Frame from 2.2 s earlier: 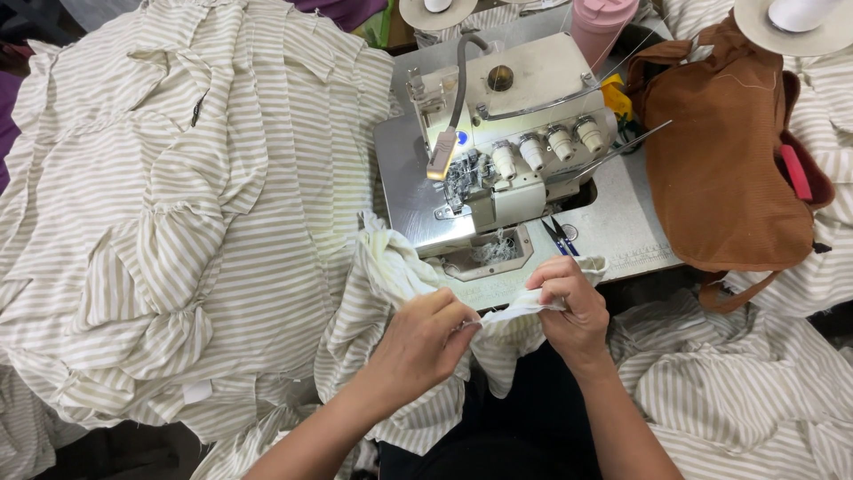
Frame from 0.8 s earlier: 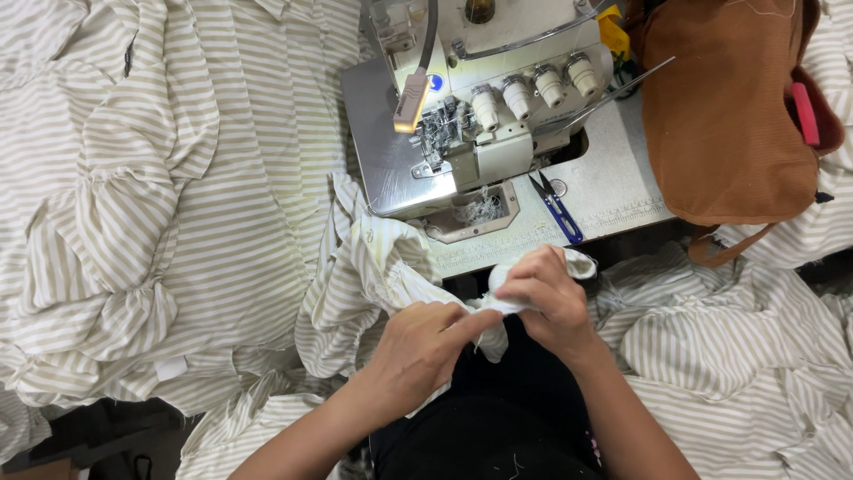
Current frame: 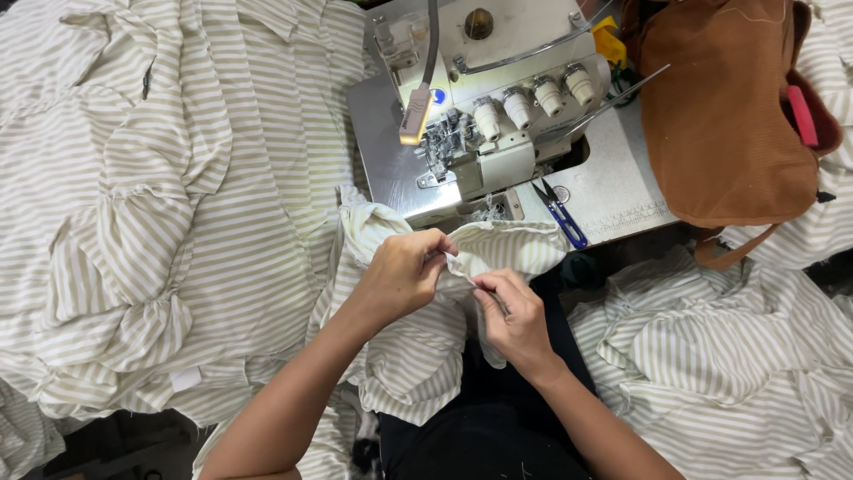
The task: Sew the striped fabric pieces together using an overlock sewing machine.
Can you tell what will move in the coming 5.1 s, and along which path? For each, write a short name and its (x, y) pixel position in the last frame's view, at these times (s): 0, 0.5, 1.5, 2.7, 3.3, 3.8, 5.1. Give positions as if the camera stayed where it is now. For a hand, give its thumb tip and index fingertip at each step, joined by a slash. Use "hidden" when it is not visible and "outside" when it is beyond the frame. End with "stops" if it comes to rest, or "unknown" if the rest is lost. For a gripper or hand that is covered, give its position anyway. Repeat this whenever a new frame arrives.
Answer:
beige and white striped garment: (420, 327) (422, 334) (422, 344) (403, 266) (407, 267) (401, 262) (398, 259)
left hand: (443, 262)/(451, 256) (451, 262)/(457, 259) (461, 284)/(462, 236) (450, 305)/(447, 277) (453, 298)/(460, 273) (455, 294)/(476, 267) (461, 287)/(467, 248)
right hand: (473, 287)/(469, 283) (463, 284)/(466, 277) (474, 281)/(476, 292) (461, 306)/(465, 302) (471, 303)/(472, 295) (458, 302)/(466, 298) (470, 281)/(473, 288)

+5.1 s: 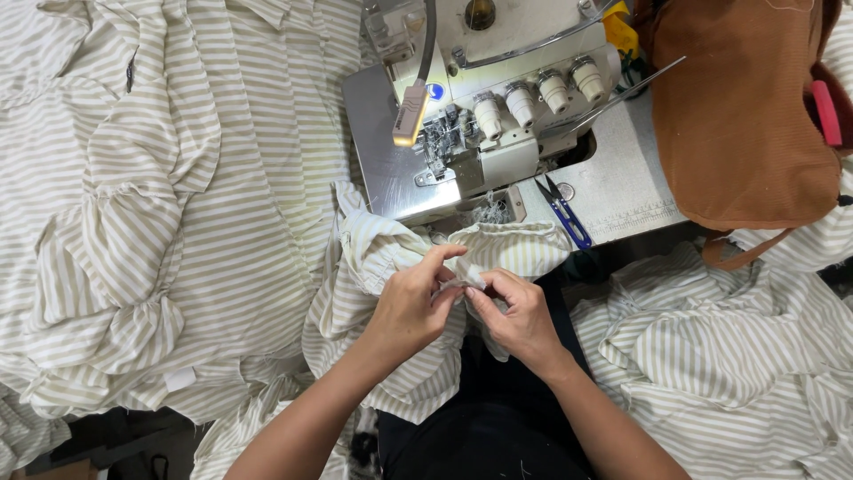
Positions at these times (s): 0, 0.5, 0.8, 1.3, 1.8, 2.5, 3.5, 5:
beige and white striped garment: (393, 264) (397, 265) (437, 316) (398, 299) (389, 305) (382, 309) (368, 306) (351, 303)
left hand: (459, 293)/(465, 254) (456, 297)/(484, 245) (437, 266)/(457, 249) (520, 299)/(492, 280) (468, 296)/(476, 274) (472, 295)/(481, 291) (453, 302)/(472, 308) (467, 301)/(467, 290)
right hand: (468, 287)/(470, 294) (486, 283)/(476, 275) (501, 273)/(490, 266) (512, 262)/(501, 250) (493, 264)/(485, 251) (497, 305)/(480, 286) (498, 311)/(501, 301) (543, 235)/(557, 208)

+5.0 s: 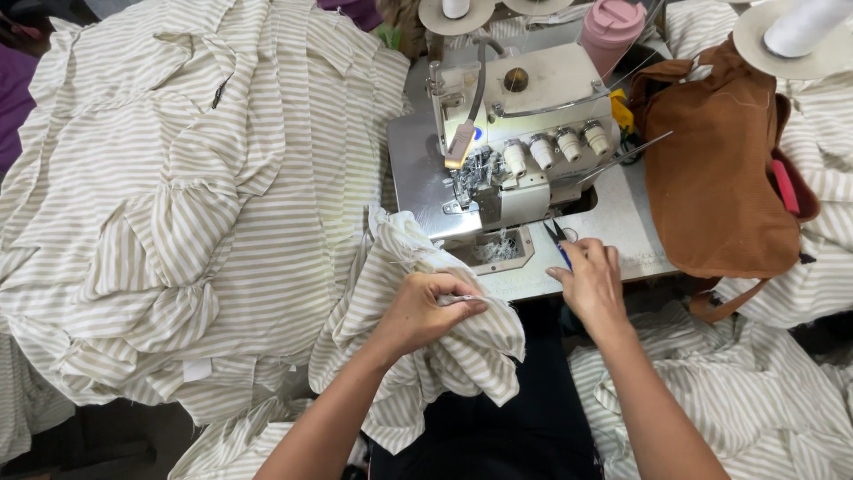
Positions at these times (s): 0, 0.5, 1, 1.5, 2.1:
beige and white striped garment: (386, 300) (390, 305) (416, 357) (487, 361) (500, 361)
left hand: (490, 308)/(490, 298) (499, 304)/(499, 297) (500, 316)/(501, 312) (507, 312)/(504, 307) (502, 308)/(498, 307)
right hand: (550, 272)/(563, 249) (520, 306)/(519, 276) (491, 322)/(484, 289) (538, 315)/(531, 315) (571, 346)/(565, 352)

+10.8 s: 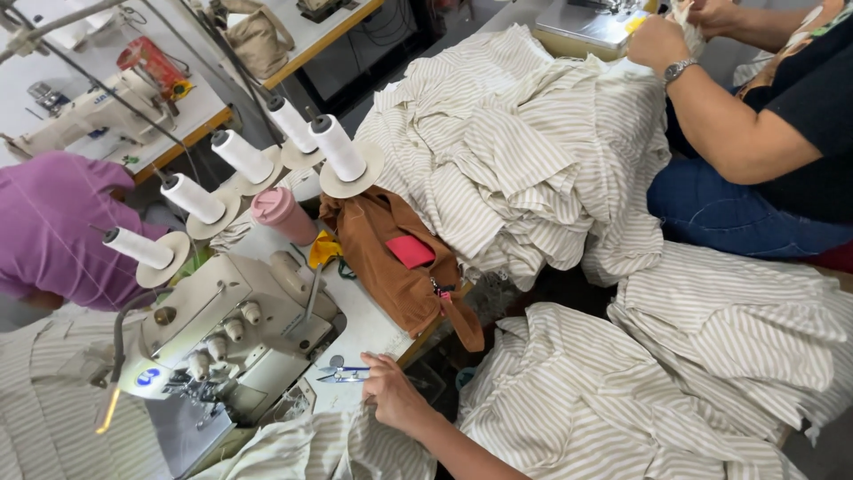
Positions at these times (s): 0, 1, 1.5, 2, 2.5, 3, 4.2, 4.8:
beige and white striped garment: (327, 451) outside outside outside outside outside outside outside
right hand: (376, 396)/(368, 403) (364, 398)/(367, 401) (334, 426)/(317, 442) (235, 466)/(217, 473) (247, 463)/(228, 468) (241, 468)/(216, 477) outside outside

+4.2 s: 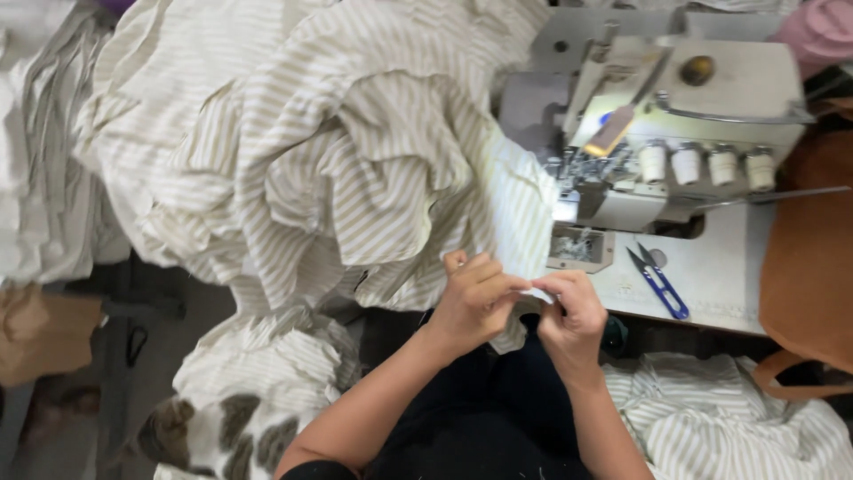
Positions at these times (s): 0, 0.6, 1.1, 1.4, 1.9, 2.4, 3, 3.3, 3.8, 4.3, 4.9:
beige and white striped garment: (386, 167) (399, 176) (405, 176) (405, 170) (401, 174) (411, 176) stops
left hand: (525, 292)/(525, 290) (519, 279)/(538, 290) (515, 277)/(531, 290) (507, 275)/(531, 290) (502, 285)/(521, 291) (515, 288)/(534, 301) (514, 283)/(534, 299) (513, 284)/(532, 299) (515, 286)/(537, 300) (510, 285)/(543, 298) (523, 292)/(547, 300)
right hand: (549, 283)/(532, 283) (557, 290)/(560, 283) (534, 298)/(539, 300) (530, 321)/(541, 327) (530, 298)/(538, 286) (541, 304)/(533, 299) (529, 312)/(529, 305) (534, 311)/(537, 294) (538, 320)/(549, 308) (539, 309)/(542, 301) (564, 297)/(551, 300)

